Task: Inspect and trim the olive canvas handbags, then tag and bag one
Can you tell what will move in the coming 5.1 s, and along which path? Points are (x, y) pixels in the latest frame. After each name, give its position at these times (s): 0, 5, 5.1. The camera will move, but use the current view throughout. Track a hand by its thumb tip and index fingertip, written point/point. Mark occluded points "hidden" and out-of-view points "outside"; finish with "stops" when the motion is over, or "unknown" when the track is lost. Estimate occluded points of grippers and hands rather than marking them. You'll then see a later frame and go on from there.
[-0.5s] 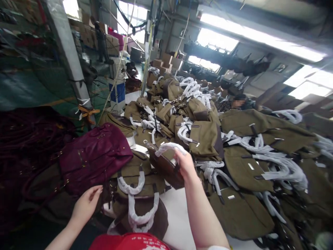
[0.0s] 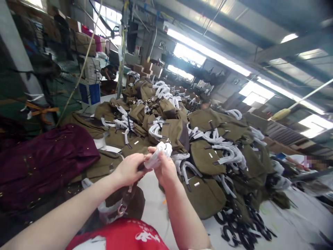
olive canvas handbag with wrapped handles: (148, 165) outside (8, 159)
left hand: (150, 170)/(150, 164) outside (31, 167)/(23, 156)
right hand: (161, 150)/(151, 148) (159, 174)/(158, 183) (161, 176)/(163, 182)

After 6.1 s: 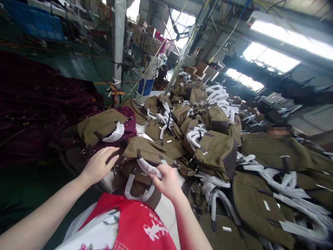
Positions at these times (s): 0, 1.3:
olive canvas handbag with wrapped handles: (147, 154) (156, 206)
left hand: (118, 157)/(120, 150) (177, 192)/(167, 200)
right hand: (153, 175)/(159, 178) (160, 210)/(160, 212)

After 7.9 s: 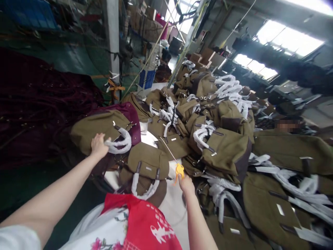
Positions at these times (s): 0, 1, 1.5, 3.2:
olive canvas handbag with wrapped handles: (96, 132) (98, 139) stops
olive canvas handbag with wrapped handles: (147, 164) (167, 171) (157, 181) (150, 215)
orange air blow gun: (180, 171) hidden hidden (185, 184)
left hand: (107, 140)/(105, 136) (122, 160)/(124, 148) (183, 249)/(179, 197) (171, 187)/(164, 199)
right hand: (178, 171)/(181, 175) (170, 185)/(172, 187) unknown

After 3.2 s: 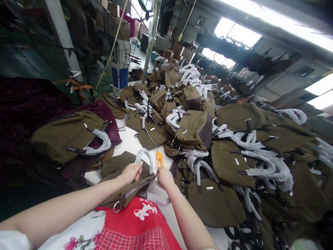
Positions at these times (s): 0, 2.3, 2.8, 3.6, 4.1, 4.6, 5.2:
olive canvas handbag with wrapped handles: (130, 191) outside (0, 155) (55, 127) (54, 131) stops
olive canvas handbag with wrapped handles: (119, 165) (119, 165) (119, 165) (119, 165) (119, 165) (115, 175) (91, 210)
orange air blow gun: (160, 159) hidden hidden (170, 175) (162, 182) stops
left hand: (143, 161)/(139, 173) outside unknown

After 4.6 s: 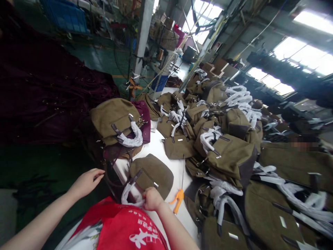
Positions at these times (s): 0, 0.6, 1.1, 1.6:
olive canvas handbag with wrapped handles: (151, 176) (160, 209) (152, 210) (147, 204)
left hand: (103, 175)/(104, 174) (150, 202)/(159, 182) (172, 185)/(161, 198) (170, 183)/(159, 194)
right hand: (145, 204)/(145, 203) (185, 201)/(185, 204) (192, 213)/(191, 199) (157, 211)/(157, 210)

